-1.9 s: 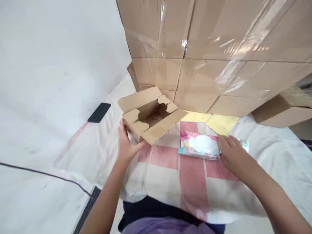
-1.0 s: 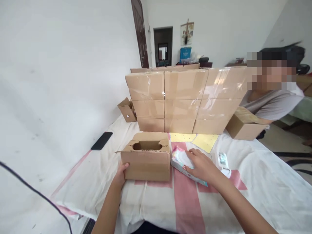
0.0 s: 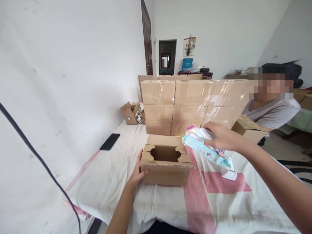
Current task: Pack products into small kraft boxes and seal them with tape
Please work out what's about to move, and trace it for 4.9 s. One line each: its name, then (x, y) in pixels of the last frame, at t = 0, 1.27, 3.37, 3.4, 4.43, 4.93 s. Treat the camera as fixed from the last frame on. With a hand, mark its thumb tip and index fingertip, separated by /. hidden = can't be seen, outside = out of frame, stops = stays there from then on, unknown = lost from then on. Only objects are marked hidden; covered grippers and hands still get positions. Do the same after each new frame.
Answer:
small kraft box: (165, 162) (167, 169) (169, 169) stops
pack of wet wipes: (205, 146) (161, 166) (159, 167) (159, 166) (159, 164) (162, 169)
left hand: (147, 170)/(142, 150) (153, 174)/(148, 153) (157, 182)/(150, 153) (157, 182)/(149, 153) (151, 165)/(150, 153) unknown
right hand: (205, 140)/(203, 133) (170, 174)/(171, 167) (165, 169)/(163, 170) (165, 169)/(163, 170) (170, 174)/(175, 170) (164, 171)/(164, 170)

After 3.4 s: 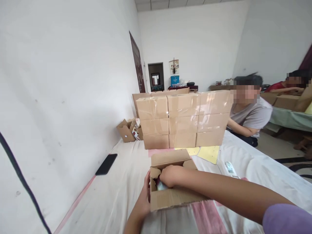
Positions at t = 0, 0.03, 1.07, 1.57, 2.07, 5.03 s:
small kraft box: (173, 184) (173, 184) (172, 181) (173, 182) (175, 183) (186, 178)
pack of wet wipes: (162, 185) (161, 184) (162, 181) (166, 187) (171, 179) (171, 179)
left hand: (163, 202)/(151, 169) (162, 201)/(151, 169) (154, 184)/(151, 169) unknown
right hand: (168, 185)/(167, 187) (168, 185)/(167, 187) (175, 190)/(179, 184) (168, 188)/(168, 187) (178, 170)/(178, 172) (215, 187)/(201, 175)

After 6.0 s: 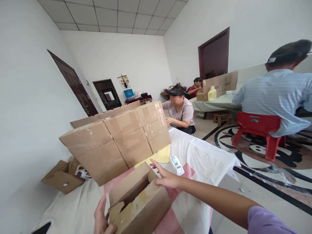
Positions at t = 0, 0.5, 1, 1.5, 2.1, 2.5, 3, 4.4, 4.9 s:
small kraft box: (139, 203) (141, 208) (140, 204) (136, 188) (131, 189) stops
left hand: (113, 216)/(105, 196) (121, 215)/(122, 212) (130, 223)/(133, 201) (128, 202)/(130, 186) (193, 180)/(189, 167) (184, 172)/(178, 162) (180, 170)/(174, 163) (181, 171)/(169, 161) (182, 169)/(169, 161)
right hand: (155, 185)/(150, 160) (154, 174)/(151, 182) (180, 151)/(179, 152) (175, 156)/(175, 157) (172, 159)/(172, 158) (175, 161)/(173, 158) (177, 165)/(171, 159) (175, 171)/(177, 168) (183, 174)/(181, 170)

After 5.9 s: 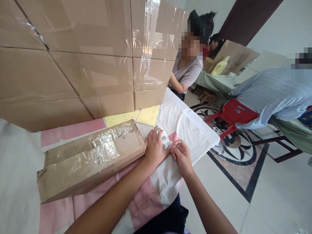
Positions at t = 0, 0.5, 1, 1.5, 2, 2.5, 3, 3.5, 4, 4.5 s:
white tape dispenser: (165, 140) (164, 140) (164, 139) (164, 139) (164, 139) (163, 139) (163, 139) (168, 132) (165, 128) (165, 128)
strip of clear tape: hidden hidden hidden hidden hidden hidden (175, 149) (178, 146) (178, 151) (159, 175)
left hand: (170, 144)/(163, 132) (168, 144)/(163, 130) (167, 144)/(162, 130) (167, 144)/(162, 130) (169, 145)/(162, 130) (169, 144)/(162, 130) (173, 147)/(162, 130) (173, 138)/(168, 124) (179, 154)/(177, 147) (156, 176)/(155, 181)
right hand: (172, 146)/(175, 146) (172, 145)/(174, 147) (170, 146)/(173, 149) (170, 147)/(174, 149) (172, 148)/(177, 150) (169, 150)/(174, 151) (177, 148)/(180, 151) (178, 147)/(180, 151) (176, 150)/(180, 155) (162, 177)/(164, 184)

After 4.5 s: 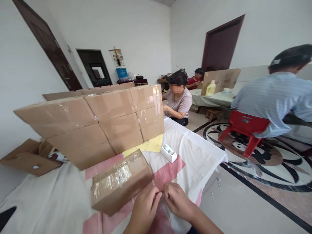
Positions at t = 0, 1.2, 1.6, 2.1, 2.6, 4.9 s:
small kraft box: (122, 182) (123, 175) (124, 176) (123, 177) (123, 175) hidden
strip of clear tape: (162, 192) (128, 163) (131, 162) (132, 162) (131, 160) hidden
small white and blue label sticker: (36, 167) hidden hidden hidden hidden (27, 168)
left hand: (159, 192)/(160, 198) (124, 164)/(118, 173) (128, 164)/(123, 169) (127, 167)/(122, 170) (125, 160)/(120, 162) (35, 167)/(33, 169)
right hand: (165, 194)/(166, 199) (139, 162)/(133, 165) stops

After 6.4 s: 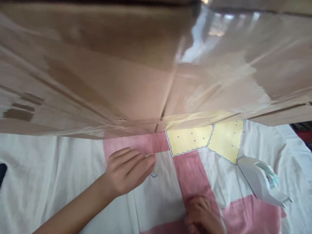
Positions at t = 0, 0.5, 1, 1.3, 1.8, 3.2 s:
small white and blue label sticker: (154, 174) (130, 183) hidden hidden hidden hidden
left hand: (151, 158)/(155, 159) (87, 138)/(96, 145) (72, 145)/(90, 148) (59, 145)/(86, 145) (50, 143)/(85, 141) (58, 139)/(73, 147)
right hand: (190, 219)/(188, 226) (137, 183)/(129, 180) outside outside outside (191, 144)/(196, 149)

